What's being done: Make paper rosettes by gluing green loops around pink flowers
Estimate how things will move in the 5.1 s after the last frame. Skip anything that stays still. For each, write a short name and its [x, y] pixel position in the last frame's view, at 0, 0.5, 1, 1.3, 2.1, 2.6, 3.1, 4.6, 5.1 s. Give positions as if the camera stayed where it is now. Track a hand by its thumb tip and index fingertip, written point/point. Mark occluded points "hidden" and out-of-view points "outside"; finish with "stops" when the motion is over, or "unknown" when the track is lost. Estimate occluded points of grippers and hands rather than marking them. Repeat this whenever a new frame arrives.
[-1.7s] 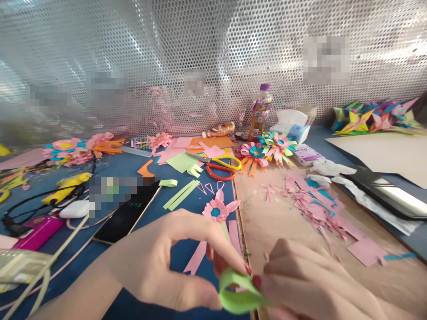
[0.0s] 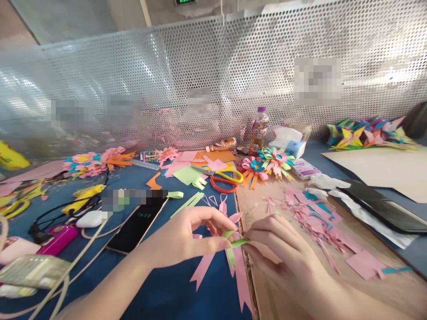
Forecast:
light green paper loop: [235, 240] [236, 243] [235, 252] [229, 241] [195, 215] [178, 203] stops
light green paper strip: [192, 203] [192, 203] [192, 203] [192, 203] [192, 203] [192, 203] [171, 221] [89, 187] [100, 171]
left hand: [230, 243]/[234, 233] [233, 249]/[236, 237] [231, 253]/[235, 241] [225, 242]/[228, 232] [185, 210]/[187, 202] [182, 222]/[190, 204] [183, 221]/[191, 204] [115, 161]/[111, 159] unknown
right hand: [251, 243]/[245, 243] [253, 247]/[244, 249] [256, 251]/[242, 257] [246, 244]/[240, 246] [197, 186]/[199, 188] [196, 193]/[199, 189] [196, 205]/[197, 200] [190, 185]/[191, 182] [192, 191]/[194, 188]

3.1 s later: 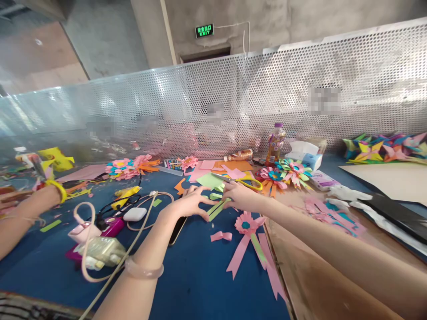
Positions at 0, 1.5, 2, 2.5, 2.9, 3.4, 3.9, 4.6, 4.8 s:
light green paper strip: [216, 212] [142, 184] [153, 171] [165, 157] [204, 162] [201, 178] [199, 180] [202, 180] [202, 180]
yellow hot glue gun: [127, 195] hidden hidden [167, 158] [211, 156] [238, 174] [239, 199] [237, 202] [236, 202]
left hand: [212, 219]/[217, 206] [154, 165]/[150, 164] unknown
right hand: [222, 206]/[222, 203] [221, 187]/[221, 184] [222, 192]/[223, 191] [221, 191]/[219, 197] [209, 165]/[200, 172] [232, 176]/[228, 178] [230, 203]/[227, 210] [228, 207]/[231, 222] [228, 207]/[231, 223]

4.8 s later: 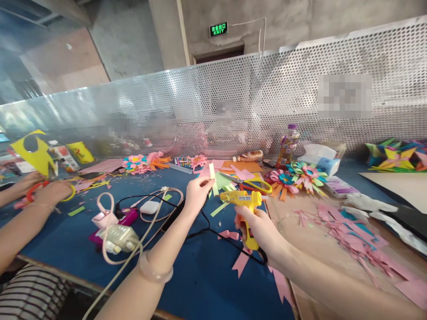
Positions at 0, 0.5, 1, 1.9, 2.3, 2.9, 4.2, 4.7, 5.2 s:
light green paper strip: [213, 179] [214, 179] [214, 179] [192, 164] [185, 162] [188, 163] [251, 200] [254, 202] [255, 204]
yellow hot glue gun: [244, 203] [244, 203] [245, 202] [234, 174] hidden hidden [173, 175] stops
left hand: [216, 181]/[215, 180] [216, 181]/[216, 181] [216, 180]/[216, 180] [197, 164]/[197, 165] [189, 160]/[188, 160] [192, 162]/[191, 162] [251, 201]/[256, 196] [252, 204]/[257, 198] [254, 205]/[259, 199]
right hand: [236, 207]/[239, 222] [237, 208]/[241, 223] [238, 207]/[242, 222] [225, 171]/[222, 179] unknown

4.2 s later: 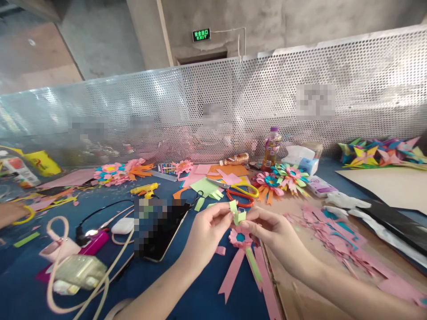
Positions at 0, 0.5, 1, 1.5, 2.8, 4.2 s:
light green paper strip: [237, 212] [240, 214] [241, 216] [241, 217] [242, 220] [247, 227]
left hand: [236, 214]/[241, 206] [238, 217]/[243, 209] [239, 218]/[245, 210] [239, 217]/[242, 211] [250, 236]/[250, 223] [251, 239]/[254, 224]
right hand: [241, 222]/[244, 230] [241, 221]/[244, 231] [240, 221]/[244, 231] [239, 221]/[245, 232] [242, 221]/[247, 231] [252, 218]/[253, 219]

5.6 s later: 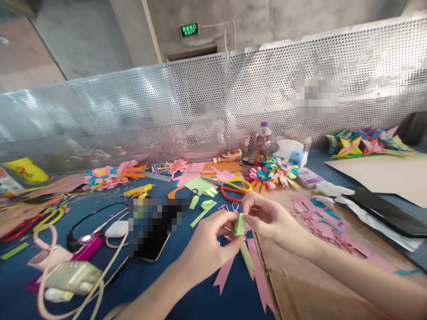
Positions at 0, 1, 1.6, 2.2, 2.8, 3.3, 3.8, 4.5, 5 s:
light green paper strip: [240, 225] [233, 213] [237, 222] [237, 222] [235, 219] [232, 214] [233, 213] [231, 212] [230, 210]
left hand: [243, 238]/[248, 224] [223, 217]/[235, 209] [220, 223]/[237, 215] [222, 222]/[236, 214] [228, 213]/[228, 210] [228, 219]/[230, 210] [229, 218]/[230, 210] [227, 215]/[226, 209] [225, 214]/[225, 208]
right hand: [244, 216]/[248, 218] [250, 200]/[247, 209] [241, 224]/[248, 229] [241, 225]/[251, 228] [242, 225]/[245, 226] [247, 227]/[247, 226] [245, 225]/[246, 223] [239, 217]/[242, 224] [240, 217]/[241, 220]

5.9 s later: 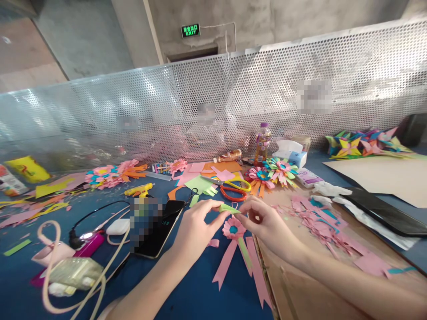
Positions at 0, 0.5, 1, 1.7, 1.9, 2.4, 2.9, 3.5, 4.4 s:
left hand: [225, 212]/[224, 208] [225, 211]/[223, 208] [227, 213]/[225, 211] [228, 209]/[225, 210] [230, 210]/[227, 211] [229, 209]/[226, 212] [228, 209]/[225, 211] [227, 207]/[224, 210] [223, 202]/[220, 206]
right hand: [239, 214]/[241, 219] [239, 215]/[242, 216] [239, 214]/[243, 215] [239, 220]/[239, 205] [241, 220]/[240, 209] [241, 219]/[241, 211] [242, 218]/[240, 212] [241, 224]/[236, 209] [254, 202]/[250, 208]

